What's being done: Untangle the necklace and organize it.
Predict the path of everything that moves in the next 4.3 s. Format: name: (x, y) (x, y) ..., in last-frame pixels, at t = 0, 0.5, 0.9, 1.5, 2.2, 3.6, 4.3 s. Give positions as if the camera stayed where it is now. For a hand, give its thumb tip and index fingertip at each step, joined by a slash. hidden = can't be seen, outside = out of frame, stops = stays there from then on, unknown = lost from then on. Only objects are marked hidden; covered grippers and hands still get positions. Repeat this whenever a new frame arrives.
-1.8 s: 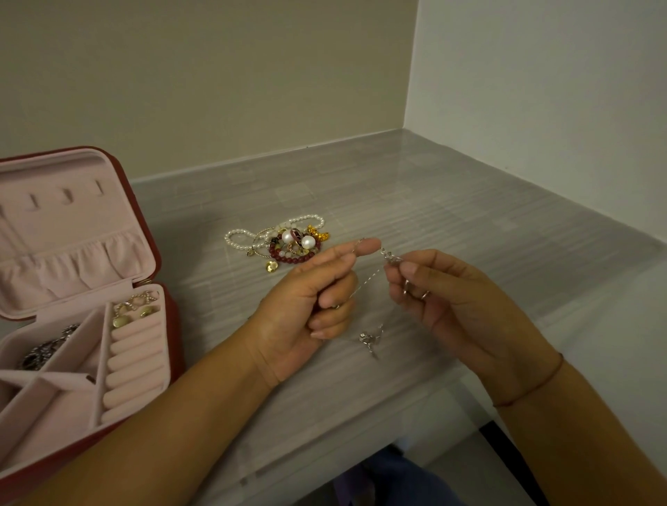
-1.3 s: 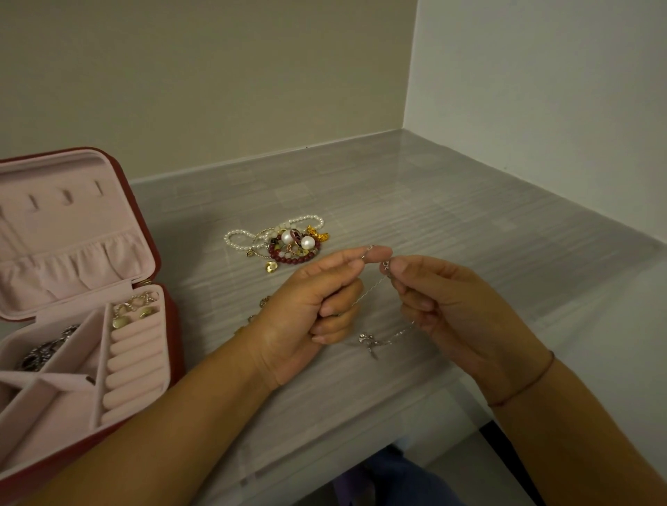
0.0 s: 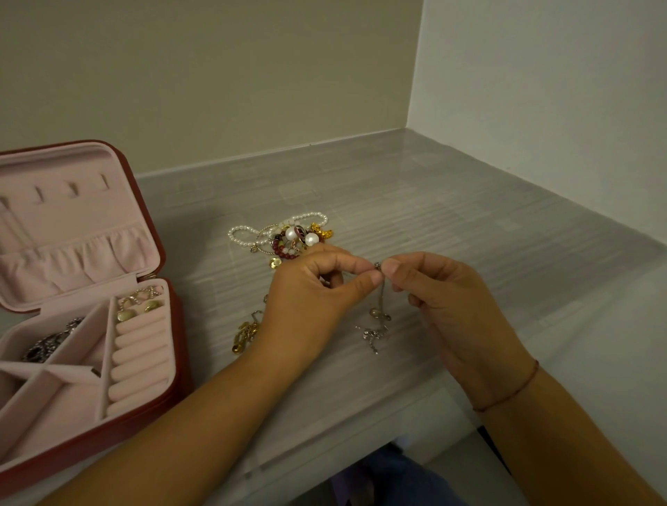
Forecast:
silver chain necklace with pendant: (379, 303) (378, 302) (375, 313) (368, 303) (383, 289) (394, 280) (412, 294)
left hand: (383, 275)/(379, 268) (374, 273)/(378, 276) (381, 281)/(389, 301) (363, 269)/(364, 286) (333, 227)/(336, 254) (348, 241)/(376, 217) (377, 317)/(390, 279)
right hand: (383, 265)/(384, 270) (386, 263)/(382, 273) (390, 266)/(384, 276) (428, 260)/(411, 258) (445, 247)/(436, 262) (438, 238)/(439, 247) (440, 246)/(432, 257)

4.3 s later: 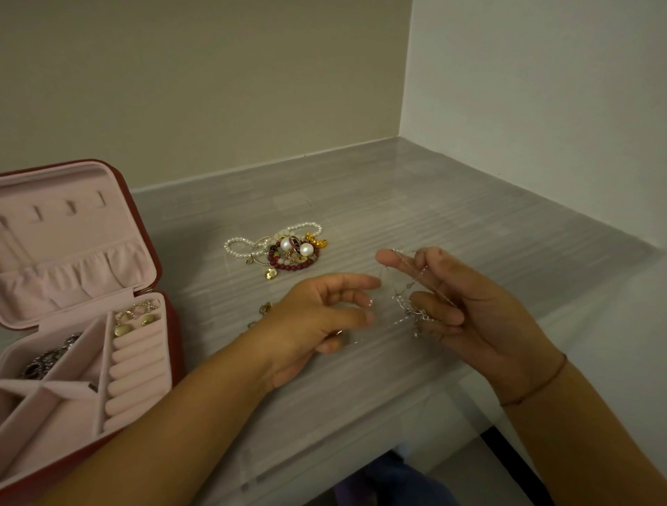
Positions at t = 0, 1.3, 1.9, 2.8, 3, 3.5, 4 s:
silver chain necklace with pendant: (403, 302) (389, 273) (399, 276) (369, 280) (369, 283) (368, 281) (363, 262)
left hand: (371, 325)/(383, 287) (316, 255)/(320, 257) (316, 244)/(344, 230) (368, 285)/(358, 240) (374, 289)/(364, 244) (330, 266)/(352, 230) (334, 282)/(341, 224)
right hand: (428, 254)/(421, 265) (452, 246)/(440, 246) (466, 239)/(462, 242) (405, 277)/(406, 278) (413, 281)/(413, 282) (437, 265)/(433, 271) (480, 253)/(475, 269)

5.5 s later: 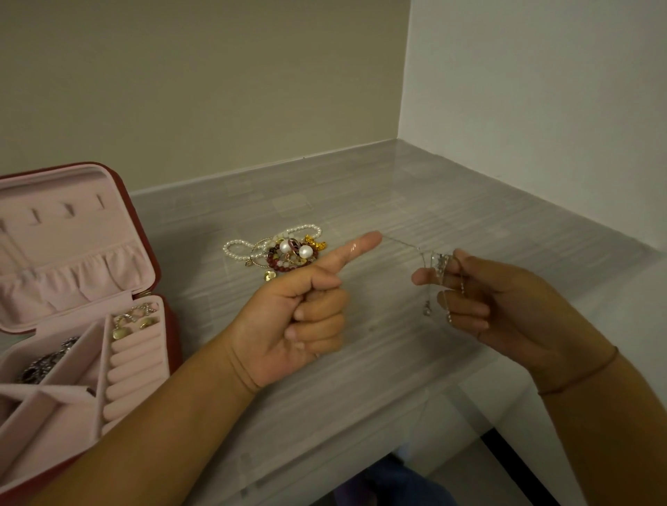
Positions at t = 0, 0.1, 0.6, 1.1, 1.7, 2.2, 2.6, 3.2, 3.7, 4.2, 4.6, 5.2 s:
silver chain necklace with pendant: (434, 264) (427, 266) (416, 285) (431, 283) (434, 267) (397, 264) (382, 270) (385, 272) (366, 276) (381, 263) (380, 277) (403, 258)
left hand: (351, 288)/(389, 246) (349, 282)/(378, 231) (324, 283)/(354, 221) (335, 295)/(367, 228) (354, 313)/(368, 223) (350, 296)/(335, 213) (334, 278)/(323, 195) (331, 277)/(322, 193) (330, 276)/(319, 183) (325, 273)/(317, 187) (327, 275)/(319, 182) (328, 277)/(314, 181)
right hand: (453, 249)/(453, 270) (447, 253)/(440, 273) (422, 283)/(421, 296) (435, 266)/(420, 276) (464, 219)/(461, 231) (440, 232)/(439, 242) (437, 252)/(437, 264) (429, 253)/(432, 266) (421, 273)/(433, 258) (450, 233)/(445, 223) (387, 275)/(389, 283) (428, 245)/(428, 251)

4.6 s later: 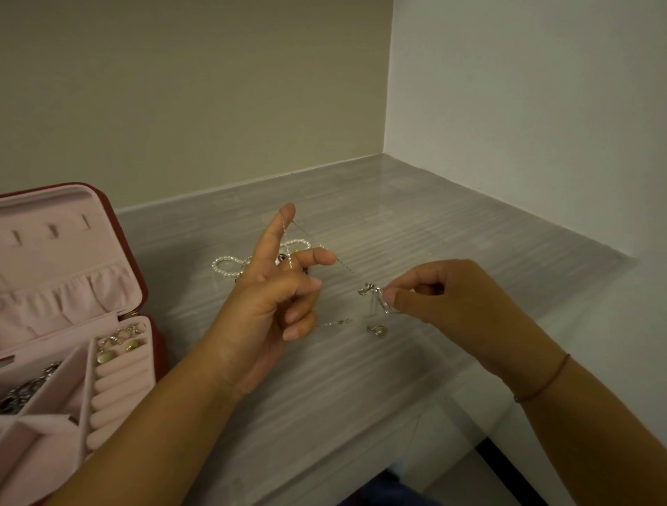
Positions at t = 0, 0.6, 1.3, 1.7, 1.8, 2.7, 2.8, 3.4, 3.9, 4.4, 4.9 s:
silver chain necklace with pendant: (370, 291) (392, 272) (380, 269) (364, 305) (370, 301) (398, 322) (399, 324) (407, 338) (405, 342) (411, 342) (417, 330)
left hand: (318, 291)/(308, 200) (318, 293)/(303, 198) (298, 279)/(265, 209) (278, 267)/(241, 203) (276, 266)/(240, 204) (311, 303)/(314, 248) (315, 307)/(318, 252) (334, 324)/(336, 338) (376, 319)/(374, 313) (421, 329)/(417, 327) (412, 307)/(414, 323)
right hand: (377, 289)/(379, 296) (416, 258)/(416, 265) (446, 264)/(445, 270) (468, 273)/(463, 272) (470, 269)/(466, 266) (477, 261)/(480, 259) (472, 273)/(458, 264) (468, 311)/(465, 315) (397, 322)/(408, 328) (412, 321)/(412, 316) (433, 296)/(426, 318)

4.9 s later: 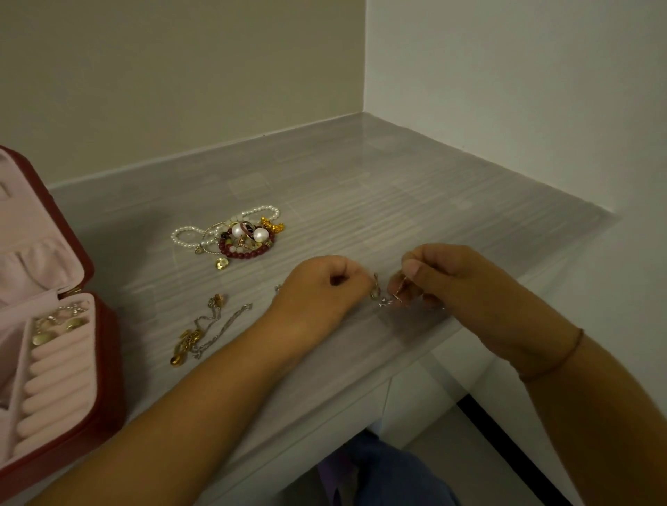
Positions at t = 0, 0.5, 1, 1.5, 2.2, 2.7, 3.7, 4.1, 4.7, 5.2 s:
silver chain necklace with pendant: (382, 296) (359, 272) (358, 281) (359, 283) (354, 289) (355, 283) (351, 275) (353, 272) (361, 273) (369, 274)
left hand: (378, 273)/(380, 289) (337, 229)/(324, 252) (276, 188)/(283, 207) (298, 228)/(304, 243) (363, 253)/(365, 264) (348, 249)/(353, 255) (349, 252)/(324, 271) (361, 264)/(325, 271) (350, 255)/(341, 273) (357, 258)/(375, 272)
right hand: (401, 260)/(392, 284) (377, 260)/(362, 261) (402, 264)/(386, 269) (422, 241)/(406, 223) (382, 263)/(353, 245) (373, 261)/(358, 254) (362, 256)/(351, 252) (361, 244)/(353, 244) (380, 223)/(369, 245) (390, 207)/(381, 233)

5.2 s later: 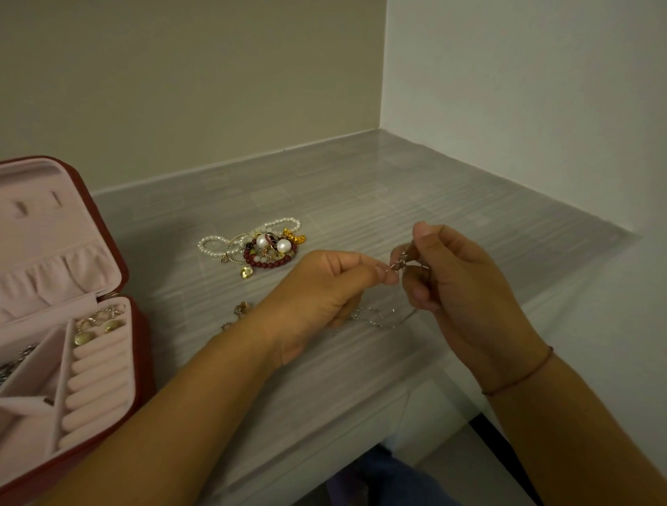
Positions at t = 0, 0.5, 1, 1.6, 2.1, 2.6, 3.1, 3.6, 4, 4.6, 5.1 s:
silver chain necklace with pendant: (394, 287) (378, 283) (380, 286) (382, 291) (386, 268) (385, 261) (369, 279) (391, 280) (382, 281) (371, 286) (377, 276)
left hand: (382, 271)/(401, 284) (363, 263)/(372, 276) (367, 254)/(378, 265) (367, 257)/(360, 270) (376, 260)/(396, 275) (366, 249)/(381, 267) (367, 249)/(402, 253) (374, 276)/(388, 270) (380, 247)/(394, 244) (367, 261)/(381, 275) (372, 244)/(385, 246)
right hand: (416, 222)/(406, 248) (401, 227)/(406, 250) (383, 270)/(376, 261) (392, 276)/(397, 281) (403, 254)/(411, 254) (403, 267)/(395, 261) (370, 268)/(366, 262) (411, 232)/(406, 238) (396, 238)/(391, 248) (381, 253)/(381, 256) (399, 241)/(391, 249)

